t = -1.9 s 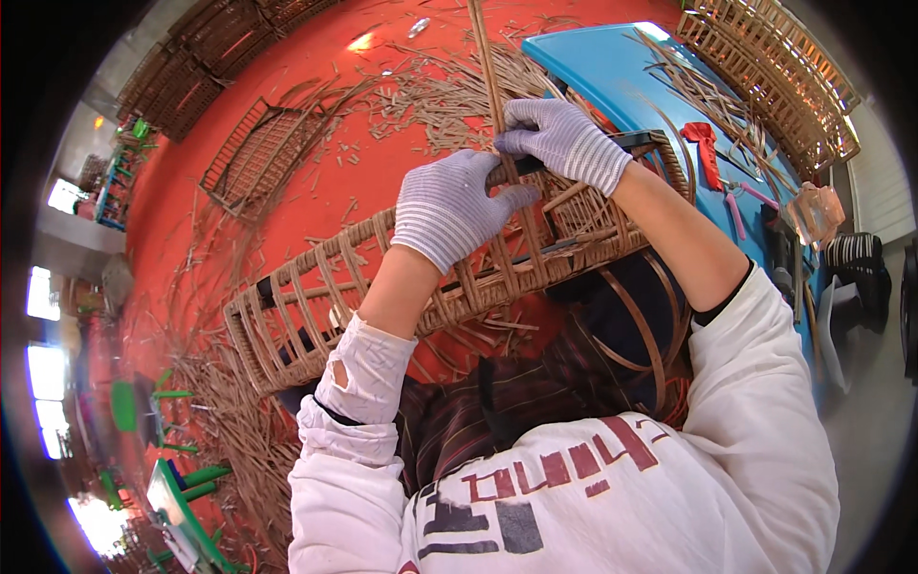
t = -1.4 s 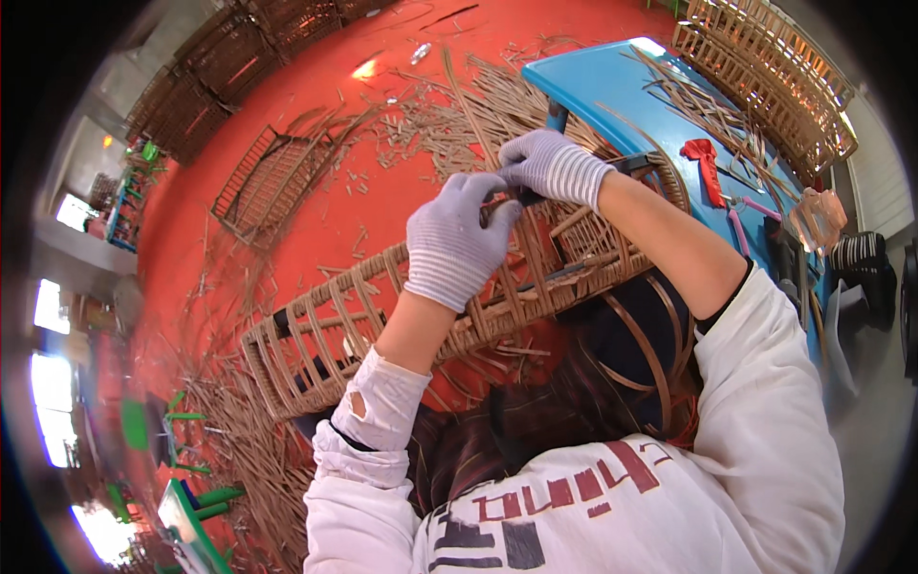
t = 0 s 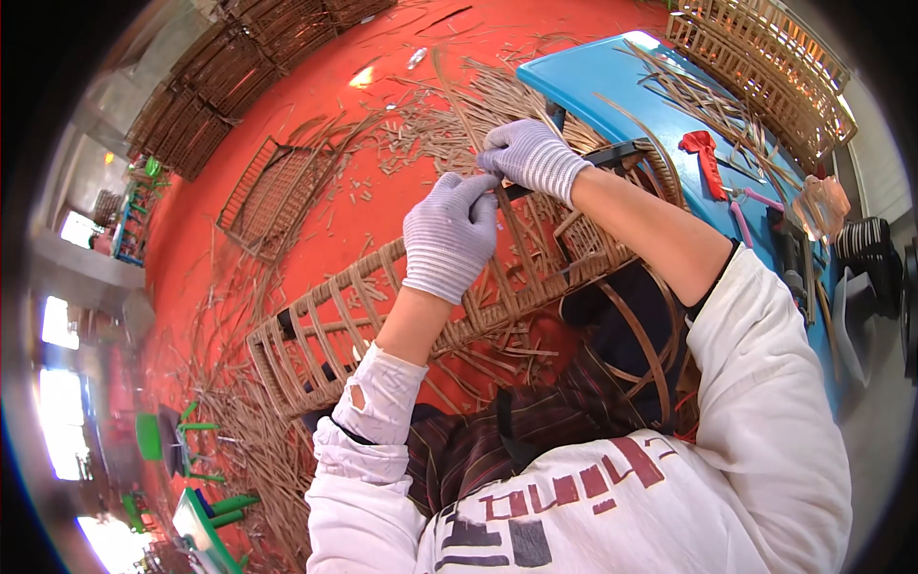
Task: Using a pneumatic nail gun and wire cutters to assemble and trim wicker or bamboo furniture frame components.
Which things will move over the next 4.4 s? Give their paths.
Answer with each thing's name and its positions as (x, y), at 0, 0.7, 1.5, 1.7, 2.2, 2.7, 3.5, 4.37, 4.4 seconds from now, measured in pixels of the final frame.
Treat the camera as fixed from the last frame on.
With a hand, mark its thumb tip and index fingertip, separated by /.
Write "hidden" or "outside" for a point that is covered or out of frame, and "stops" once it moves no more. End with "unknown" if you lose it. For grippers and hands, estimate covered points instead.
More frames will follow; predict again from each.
brown wicker strip: (465, 118) (520, 217) (516, 185) (503, 110) (472, 140) (495, 189) (506, 217) (487, 133) (486, 133)
left hand: (490, 197)/(492, 185) (515, 199)/(495, 204) (512, 197)/(494, 197) (504, 199)/(491, 193) (474, 166)/(481, 164) (515, 195)/(498, 187) (512, 187)/(501, 200) (496, 170)/(490, 176) (496, 168)/(491, 171)
right hand: (477, 162)/(494, 167) (531, 202)/(527, 194) (536, 179)/(523, 176) (491, 147)/(500, 151) (481, 169)/(503, 171) (483, 171)/(492, 167) (538, 227)/(527, 230) (491, 171)/(506, 162) (494, 173)/(510, 165)

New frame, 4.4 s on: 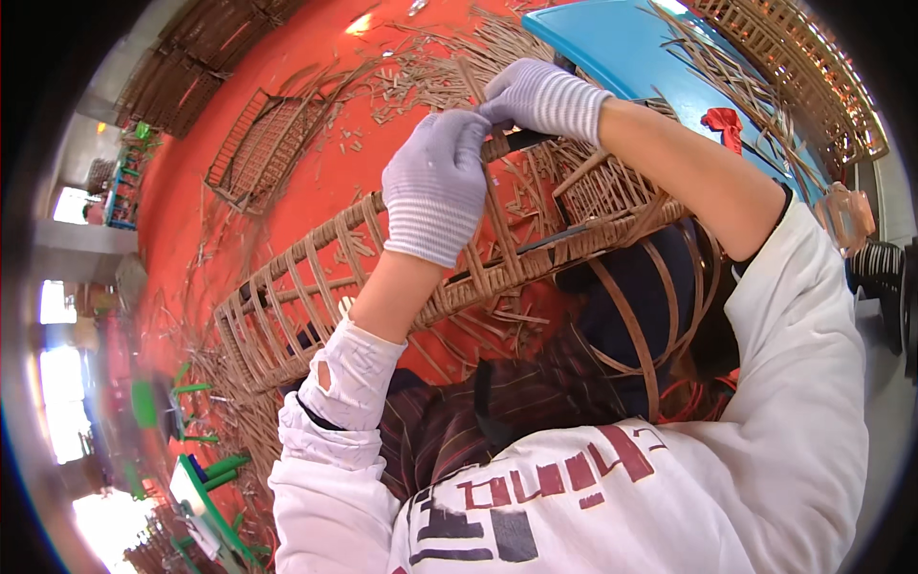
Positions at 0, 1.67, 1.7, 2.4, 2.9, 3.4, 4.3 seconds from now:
woven wicker furniture frame: (456, 270) (483, 239) (482, 230) (528, 235) (465, 242) (468, 247) (471, 253)
gray pneumatic nail gun: hidden hidden hidden (808, 248) (851, 228) (621, 159) (591, 160)
left hand: (482, 129)/(476, 132) (516, 126)/(495, 135) (514, 124)/(495, 136) (485, 124)/(476, 143) (506, 113)/(500, 127) (538, 114)/(501, 125) (540, 115)/(507, 122)
right hand: (482, 132)/(502, 123) (510, 94)/(509, 87) (511, 83)/(507, 78) (785, 244)/(805, 244) (864, 235)/(852, 239) (627, 182)/(654, 213) (598, 179)/(644, 224)

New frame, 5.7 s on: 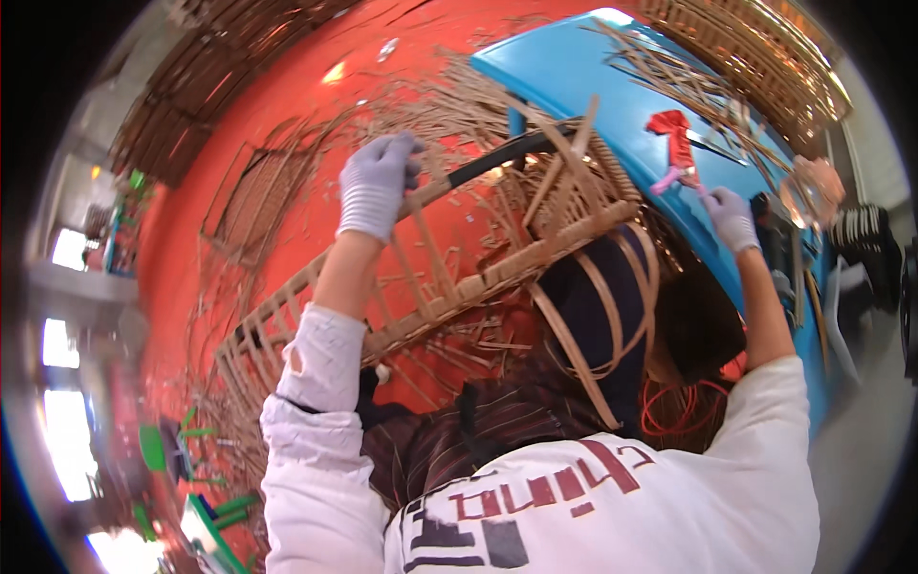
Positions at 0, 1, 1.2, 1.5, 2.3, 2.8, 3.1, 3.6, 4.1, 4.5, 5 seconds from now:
woven wicker furniture frame: (438, 265) (418, 307) (418, 294) (418, 292) (412, 286) (423, 287) (422, 289) (418, 286) (412, 299) stops
pink-handled wire cutters: (680, 177) (474, 146) (500, 154) (498, 167) (584, 110) (719, 217) stops
brown wicker strip: (574, 352) (574, 352) (574, 352) (574, 352) (574, 352) (574, 352) (574, 352) (573, 362) (577, 336) (430, 110) (407, 108)
left hand: (408, 133)/(418, 150) (442, 160)/(437, 148) (421, 168)/(402, 160) (430, 164)/(425, 161) (403, 147)/(401, 139) (405, 144)/(413, 140) (415, 147)/(425, 145) (418, 144)/(425, 141) (431, 147)/(428, 145) (426, 171)/(433, 167) (427, 184)/(429, 186)
right hand: (702, 191)/(708, 200) (485, 203)/(484, 110) (549, 180)/(520, 117) (543, 179)/(509, 134) (576, 123)/(571, 79) (709, 157)/(716, 139) (544, 244)/(575, 222) (556, 307)/(531, 293) (485, 261)/(476, 246) (439, 154)/(445, 147) (415, 133)/(433, 137)

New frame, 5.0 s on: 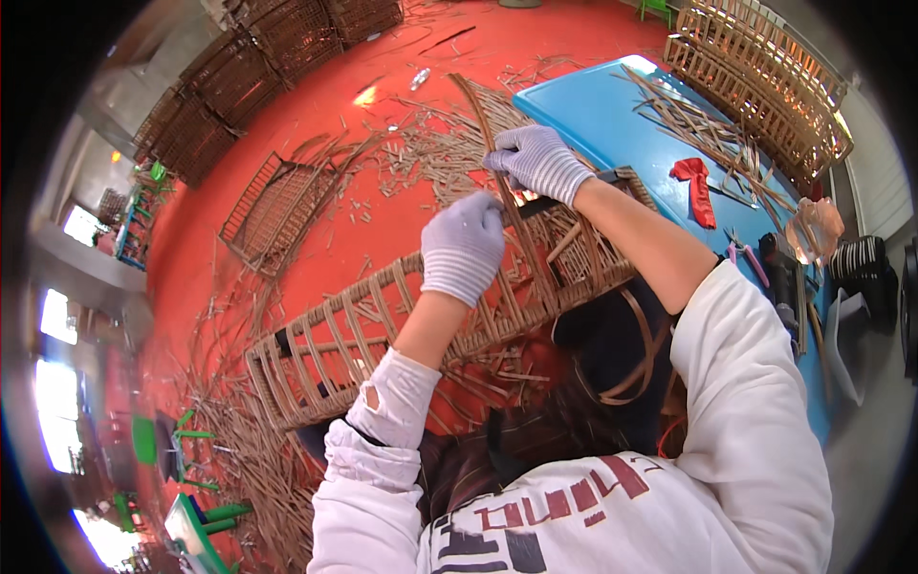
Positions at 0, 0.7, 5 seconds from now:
woven wicker furniture frame: (470, 313) (464, 317) (444, 254)
brown wicker strip: (488, 136) (507, 140) hidden
left hand: (495, 209)/(495, 212) (523, 220)/(503, 216) (453, 110)/(450, 123)
right hand: (484, 160)/(499, 167) (514, 137)/(515, 128) (493, 301)/(499, 293)

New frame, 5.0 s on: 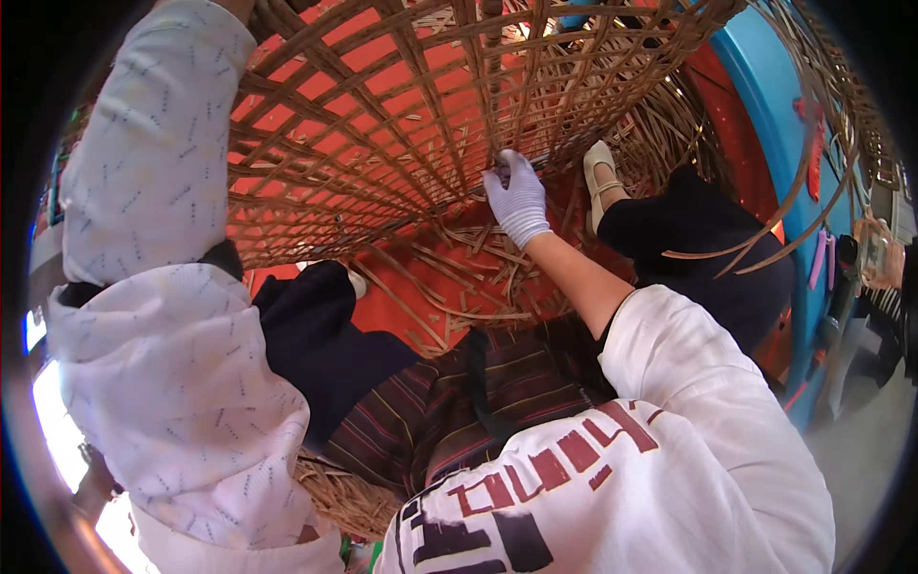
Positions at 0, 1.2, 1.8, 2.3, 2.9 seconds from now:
woven wicker furniture frame: (416, 115) (436, 79) (437, 80) (439, 97) (433, 100)
right hand: (487, 175)/(497, 161) (511, 160)/(514, 143) (518, 146)/(522, 126) (500, 197)/(502, 178) (520, 189)/(523, 166)

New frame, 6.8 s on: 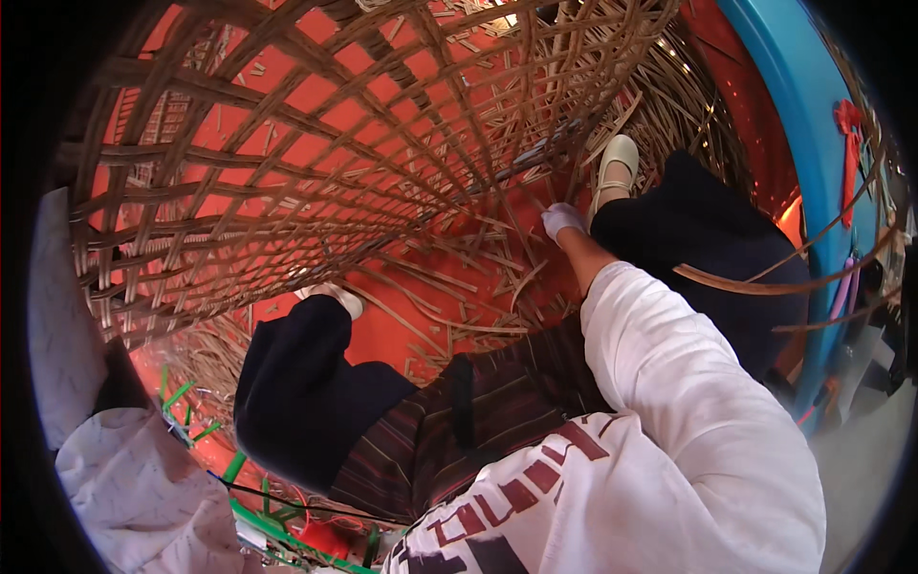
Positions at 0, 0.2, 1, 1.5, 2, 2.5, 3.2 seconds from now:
woven wicker furniture frame: hidden hidden (340, 218) (411, 342) (422, 360) (245, 372) (258, 317)
right hand: (543, 215)/(550, 214) (543, 207)/(549, 203) (493, 424)/(489, 404) (753, 385)/(751, 331) (698, 547)/(706, 490) (796, 251)/(778, 166) (842, 250)/(829, 166)

